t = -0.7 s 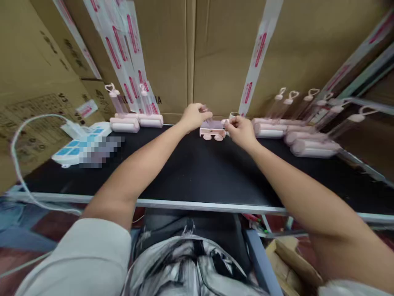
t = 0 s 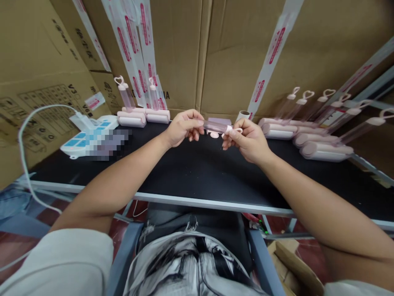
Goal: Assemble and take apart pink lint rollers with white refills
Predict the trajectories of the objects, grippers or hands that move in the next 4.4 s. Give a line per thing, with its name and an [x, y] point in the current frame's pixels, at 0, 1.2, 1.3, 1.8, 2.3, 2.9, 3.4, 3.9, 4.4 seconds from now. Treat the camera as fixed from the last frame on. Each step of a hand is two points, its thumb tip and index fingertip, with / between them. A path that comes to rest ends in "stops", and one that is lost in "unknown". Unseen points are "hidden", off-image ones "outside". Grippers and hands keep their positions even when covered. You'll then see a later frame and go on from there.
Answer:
translucent pink handle tube: [202, 127] [210, 148] [210, 148] [210, 148] [206, 127] [200, 144] [199, 145] stops
pink heart-loop handle cap: [232, 131] [219, 148] [218, 149] [216, 149] [221, 138] hidden hidden [171, 145] [171, 145]
round pink end cap: [225, 136] [225, 136] [225, 136] [225, 136] [225, 136] [225, 136] [223, 136] [218, 133] [210, 128]
left hand: [205, 124]/[200, 121] [212, 154]/[204, 149] [211, 155]/[204, 150] [210, 154]/[205, 146] [209, 129]/[204, 121] [200, 151]/[202, 146] [200, 152]/[201, 142] [218, 141]/[218, 134] [211, 136]/[211, 133]
right hand: [228, 131]/[234, 132] [218, 150]/[211, 148] [219, 151]/[211, 150] [212, 147]/[212, 151] [220, 136]/[218, 138] [226, 138]/[222, 134] [221, 141]/[220, 140] [222, 133]/[227, 132] [237, 124]/[240, 111]

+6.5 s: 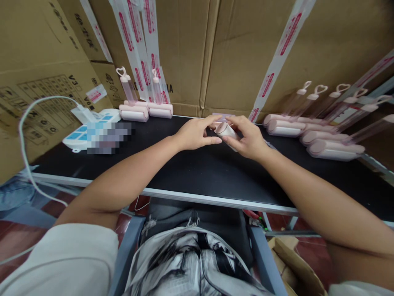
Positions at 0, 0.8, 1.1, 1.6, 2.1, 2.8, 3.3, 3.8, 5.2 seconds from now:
round pink end cap: [217, 127] [228, 121] [227, 123] [224, 126] [227, 123] [227, 124] [226, 124] [225, 125] [220, 128]
left hand: [219, 142]/[224, 118] [226, 142]/[225, 115] [227, 139]/[226, 122] [223, 142]/[232, 119] [228, 140]/[226, 112] [228, 139]/[228, 118] [228, 139]/[229, 114] [215, 113]/[219, 100] [224, 124]/[227, 94]
right hand: [221, 140]/[221, 120] [231, 131]/[230, 120] [231, 130]/[231, 118] [225, 140]/[232, 114] [229, 140]/[240, 109] [228, 137]/[236, 110] stops

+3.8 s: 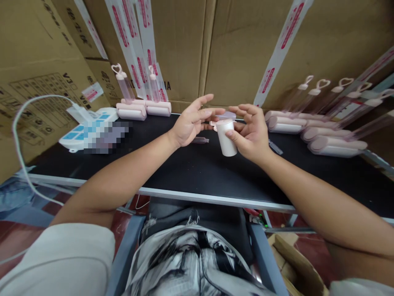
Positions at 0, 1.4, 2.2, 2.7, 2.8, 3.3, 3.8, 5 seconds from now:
round pink end cap: [224, 123] [219, 126] [222, 127] [199, 104] [193, 102] [192, 104] [193, 107] [200, 113]
round pink end cap: [216, 129] [216, 129] [216, 129] [216, 129] [216, 129] [224, 123] [233, 117] [232, 117]
white lint refill roll: [227, 139] hidden [224, 128] [211, 115] [206, 112] [207, 112] [209, 112] [216, 116]
left hand: [213, 110]/[217, 96] [223, 121]/[226, 90] [214, 107]/[212, 108] [203, 103]/[195, 104] [196, 97]/[189, 102] [193, 97]/[188, 104] [198, 98]/[190, 106] [202, 104]/[198, 110]

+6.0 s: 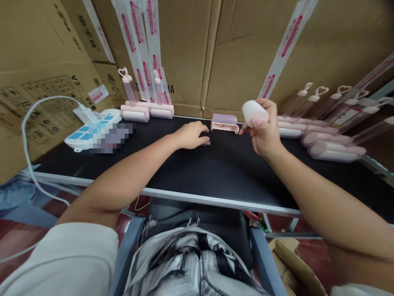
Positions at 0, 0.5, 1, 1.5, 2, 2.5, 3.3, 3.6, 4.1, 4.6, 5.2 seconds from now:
round pink end cap: [259, 118] [254, 112] [262, 112] [269, 109] hidden hidden hidden hidden hidden hidden hidden
white lint refill roll: [254, 114] [251, 112] [252, 111] [249, 113] [239, 121] [244, 123] [235, 139] [233, 140] [232, 142] [232, 143] [228, 144]
pink roller frame: [225, 127] [227, 126] [233, 133] [231, 104] [248, 98] [245, 103] [250, 122] [235, 129] [230, 138] [234, 138] [227, 138]
left hand: [207, 138]/[208, 132] [212, 123]/[213, 122] [226, 134]/[221, 125] [225, 111]/[222, 120] [222, 103]/[227, 119] [228, 108]/[233, 118] [248, 127]/[242, 121] [246, 128]/[238, 122] [243, 130]/[236, 124] [241, 140]/[236, 124] [236, 144]/[229, 132]
right hand: [251, 121]/[254, 103] [249, 113]/[251, 104] [258, 111]/[249, 102] [275, 105]/[238, 114] [266, 104]/[222, 126] [269, 103]/[227, 115] [253, 106]/[224, 129] [241, 112]/[224, 129] [237, 113]/[223, 128] [233, 118]/[222, 131] [232, 121]/[217, 135]

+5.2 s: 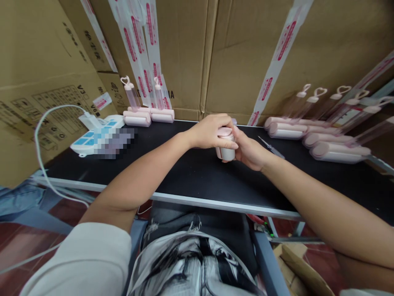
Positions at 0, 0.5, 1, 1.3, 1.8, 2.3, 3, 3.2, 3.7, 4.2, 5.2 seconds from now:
translucent pink handle tube: [203, 145] [203, 145] [203, 145] [203, 145] [211, 133] [214, 136] [213, 139] [213, 140] [211, 139] [213, 135] [191, 122]
white lint refill roll: [227, 147] [229, 136] [236, 127] [239, 126] [240, 128] [240, 129] [237, 131] [237, 132] [234, 134] [240, 126] [213, 107]
pink roller frame: [220, 143] [221, 133] [227, 133] [228, 129] [231, 130] [230, 131] [227, 134] [226, 136] [223, 138] [227, 129] [204, 113]
translucent purple roller cover: hidden hidden hidden [216, 123] [216, 123] [216, 123] [216, 123] [216, 123] [216, 123] [216, 123] [230, 125]
left hand: [235, 147]/[228, 135] [237, 124]/[224, 119] [226, 108]/[224, 102] [204, 150]/[201, 144] [214, 134]/[211, 138] [218, 134]/[213, 143] [216, 137]/[211, 146] [215, 138]/[211, 145] [215, 139]/[210, 146] [217, 132]/[212, 140] [202, 117]/[194, 127]
right hand: [230, 124]/[216, 138] [238, 117]/[223, 130] [224, 135]/[225, 127] [226, 135]/[229, 126] [232, 127]/[231, 129] [232, 128]/[229, 130] [228, 134]/[229, 130] [224, 137]/[228, 130] [219, 141]/[227, 133] [226, 132]/[233, 124] [225, 130]/[222, 122]

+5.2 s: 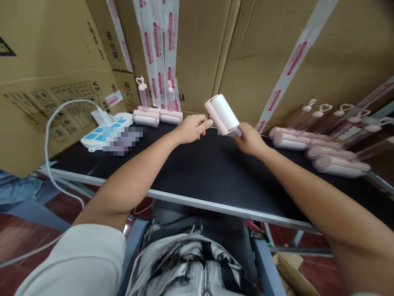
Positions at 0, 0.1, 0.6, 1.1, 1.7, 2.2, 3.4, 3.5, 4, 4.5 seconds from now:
translucent pink handle tube: [212, 126] [211, 125] [209, 130] [211, 131] [210, 132] [211, 132] [213, 136] [213, 136] [215, 139] [219, 120]
white lint refill roll: [225, 113] [226, 117] [224, 126] [226, 132] [225, 133] [226, 133] [229, 138] [229, 139] [230, 142] [247, 129]
pink roller frame: [216, 118] [216, 121] [215, 128] [217, 133] [217, 134] [217, 135] [220, 138] [220, 139] [221, 142] [236, 128]
translucent purple roller cover: [237, 132] [238, 130] [241, 120] [240, 131] [240, 131] [233, 133] [230, 138] [230, 139] [232, 141] [249, 129]
left hand: [213, 122]/[205, 131] [213, 125]/[205, 133] [211, 131]/[203, 137] [212, 136]/[203, 141] [213, 138]/[203, 142] [213, 137]/[203, 142] [216, 141]/[204, 145] [216, 142]/[204, 146] [218, 143]/[210, 145] [225, 130]/[218, 139]
right hand: [233, 135]/[230, 128] [231, 134]/[229, 125] [238, 122]/[239, 117] [234, 132]/[237, 123] [235, 132]/[238, 122] [233, 133]/[236, 122] [227, 137]/[226, 129] [226, 138]/[226, 129] [223, 139]/[223, 135] [240, 125]/[236, 126]

